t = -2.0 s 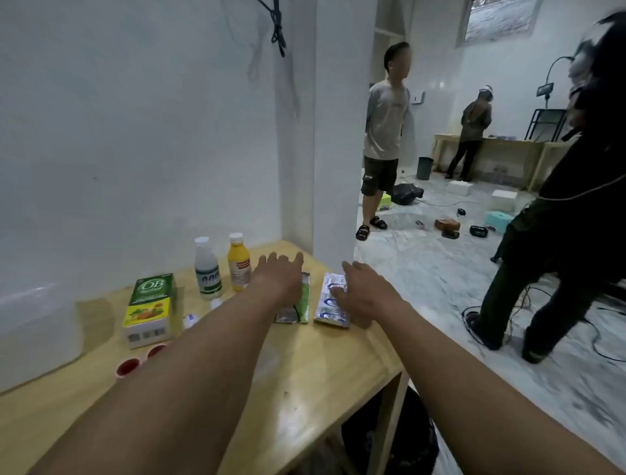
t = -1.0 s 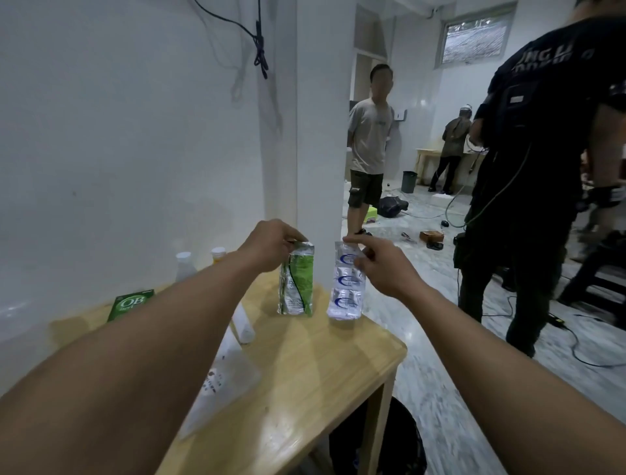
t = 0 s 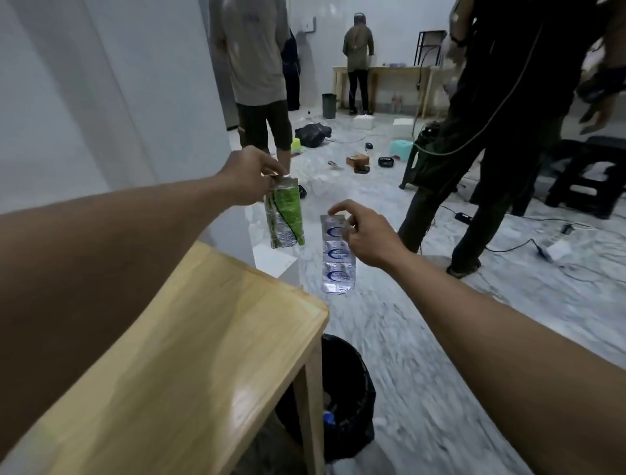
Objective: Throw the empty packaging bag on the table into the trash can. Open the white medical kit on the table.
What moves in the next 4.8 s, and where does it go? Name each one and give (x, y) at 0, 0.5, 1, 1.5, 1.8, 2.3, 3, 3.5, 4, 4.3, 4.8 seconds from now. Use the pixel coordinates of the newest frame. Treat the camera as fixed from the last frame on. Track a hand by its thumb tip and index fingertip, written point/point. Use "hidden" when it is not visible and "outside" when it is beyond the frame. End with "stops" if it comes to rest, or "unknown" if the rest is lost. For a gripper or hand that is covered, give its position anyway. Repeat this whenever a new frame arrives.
green and silver foil packet: (285, 213) (298, 257) (311, 290) (329, 405) (329, 405) hidden hidden hidden hidden hidden hidden
silver and blue foil strip: (337, 255) (343, 317) (329, 394) hidden hidden hidden hidden hidden hidden hidden hidden
left hand: (273, 181)/(283, 174) (296, 229)/(304, 229) (311, 263)/(317, 259) (288, 228)/(278, 224) (208, 199)/(198, 183) outside unknown
right hand: (350, 231)/(330, 216) (356, 303)/(336, 287) (359, 299)/(345, 282) (329, 232)/(330, 219) (273, 195)/(278, 171) outside unknown

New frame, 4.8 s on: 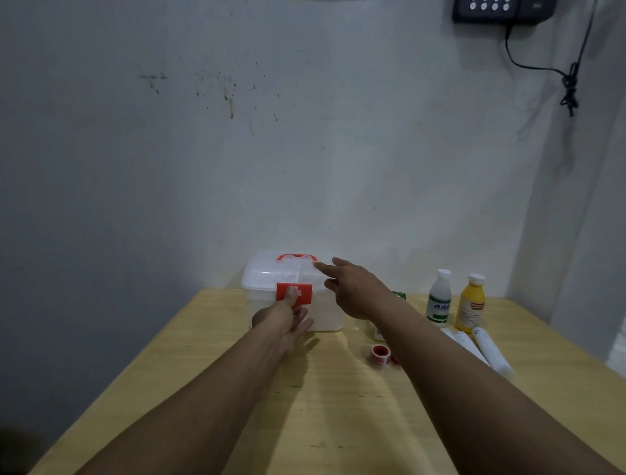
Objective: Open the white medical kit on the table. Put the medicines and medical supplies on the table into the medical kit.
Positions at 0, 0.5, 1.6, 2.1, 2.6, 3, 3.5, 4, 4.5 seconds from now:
left hand: (298, 289)/(289, 299) (288, 269)/(281, 282) (247, 234)/(235, 244) (255, 238)/(252, 220) (256, 252)/(245, 225) (262, 248)/(252, 226) (273, 244)/(262, 222) (313, 287)/(308, 267) (297, 284)/(295, 268)
right hand: (331, 279)/(316, 257) (330, 278)/(319, 256) (338, 247)/(354, 246) (338, 253)/(353, 220) (338, 265)/(347, 231) (342, 258)/(351, 232) (341, 253)/(353, 232) (381, 293)/(384, 292) (372, 315)/(388, 311)

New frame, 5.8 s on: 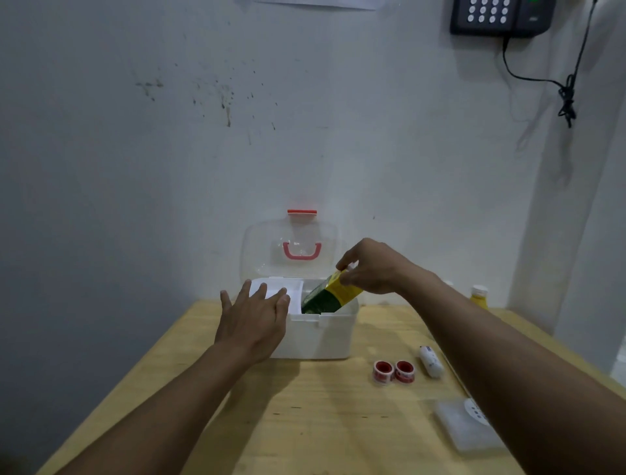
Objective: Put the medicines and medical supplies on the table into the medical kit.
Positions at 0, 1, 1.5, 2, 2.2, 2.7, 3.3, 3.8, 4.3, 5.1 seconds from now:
green and yellow medicine box: (331, 294) (310, 307) stops
clear plastic pouch with round label: (469, 424) (469, 424) (469, 424) (469, 424) (469, 424) (469, 424) (469, 424) (459, 427) (400, 359) (334, 306)
left hand: (281, 294)/(284, 283) (276, 292)/(275, 278) (277, 295)/(277, 287) (275, 295)/(278, 289) (276, 292)/(277, 283) (317, 302)/(311, 285) (325, 318)/(309, 288) (324, 315)/(308, 288) (301, 301)/(294, 284) (287, 299)/(291, 284)
right hand: (340, 274)/(337, 262) (302, 284)/(305, 279) (291, 263)/(295, 265) (293, 256)/(298, 262) (298, 256)/(303, 263) (342, 279)/(352, 276) (431, 376)/(427, 346) (452, 447)/(423, 387) (422, 378)/(406, 341) (344, 305)/(347, 292)

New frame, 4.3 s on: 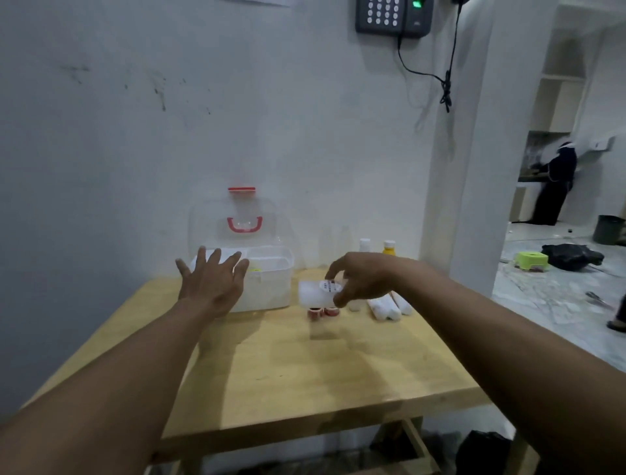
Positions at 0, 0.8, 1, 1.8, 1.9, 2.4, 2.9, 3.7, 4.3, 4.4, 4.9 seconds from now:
clear plastic pouch with round label: (321, 293) (274, 265) (276, 267) hidden hidden hidden hidden hidden hidden hidden hidden
left hand: (243, 260)/(237, 250) (231, 261)/(236, 250) (232, 260)/(236, 250) (223, 258)/(225, 248) (223, 260)/(224, 250) (223, 260)/(223, 259) (222, 259)/(221, 257) (224, 260)/(221, 256) (267, 259)/(265, 242) (285, 267)/(283, 246) (318, 306)/(314, 287)
right hand: (335, 301)/(327, 280) (280, 262)/(284, 253) (277, 258)/(277, 255) (255, 247)/(258, 250) (242, 243)/(251, 238) (225, 239)/(233, 240) (230, 239)/(240, 241) (226, 238)/(234, 241) (291, 242)/(297, 235) (307, 251)/(309, 241) (331, 304)/(330, 289)

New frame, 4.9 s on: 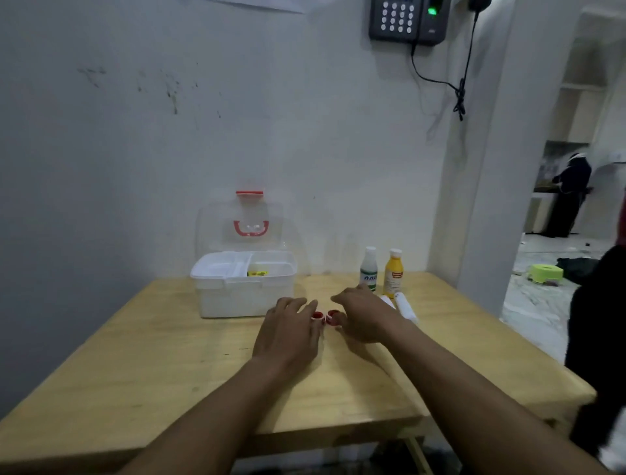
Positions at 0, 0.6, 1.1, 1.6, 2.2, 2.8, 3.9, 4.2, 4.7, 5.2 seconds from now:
red and white tape roll: (318, 318) (320, 321) (298, 273) (226, 241) (212, 258) hidden (211, 263) stops
red and white tape roll: (334, 317) (341, 316) (328, 272) (265, 238) (229, 250) (224, 260) stops
left hand: (319, 314)/(316, 294) (325, 318)/(320, 310) (303, 273)/(297, 270) (232, 243)/(222, 244) (218, 257)/(211, 248) (219, 260)/(209, 263) (310, 240)/(303, 225) (351, 272)/(346, 257) (361, 305)/(359, 299) (356, 299)/(351, 305)
right hand: (333, 313)/(333, 297) (333, 317)/(339, 307) (320, 273)/(326, 268) (257, 239)/(264, 237) (223, 251)/(231, 243) (221, 259)/(229, 254) (331, 246)/(332, 229) (377, 270)/(375, 255) (380, 312)/(386, 316) (369, 307)/(376, 306)

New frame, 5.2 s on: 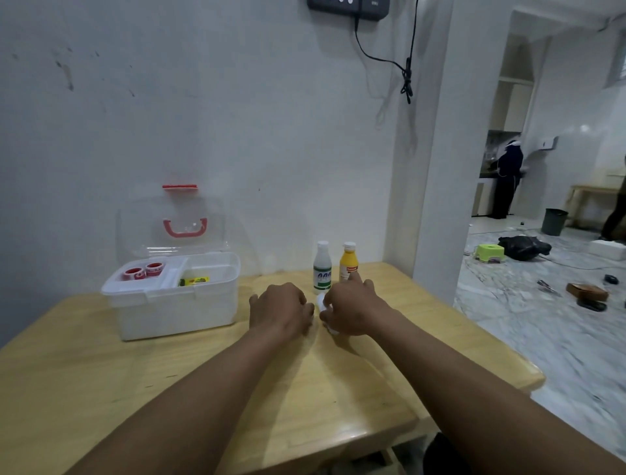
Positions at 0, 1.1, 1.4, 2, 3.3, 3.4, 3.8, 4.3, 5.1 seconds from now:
short white gauze roll: hidden (229, 249) (164, 248) (136, 276) hidden hidden (132, 285) (132, 285) hidden
long white gauze roll: (324, 306) (268, 262) (216, 251) (161, 277) hidden hidden hidden hidden hidden
white bottle with green label: (322, 266) (322, 266) (322, 266) (322, 266) (322, 266) (322, 266) (322, 266) (324, 269) (293, 241)
yellow bottle with white cap: (348, 263) (348, 263) (348, 263) (348, 263) (348, 263) (348, 263) (348, 263) (348, 269) (331, 244)
left hand: (308, 301)/(303, 308) (232, 243)/(224, 265) (163, 252)/(157, 263) (132, 276)/(120, 277) (237, 237)/(232, 221) (262, 239)/(256, 219) (320, 250)/(313, 218) (321, 250)/(327, 237) (292, 215)/(298, 206)
right hand: (322, 309)/(330, 306) (264, 249)/(282, 259) (215, 245)/(232, 252) (152, 268)/(169, 266) (276, 242)/(285, 230) (296, 241)/(303, 226) (345, 250)/(346, 225) (351, 252)/(342, 239) (332, 220)/(325, 212)

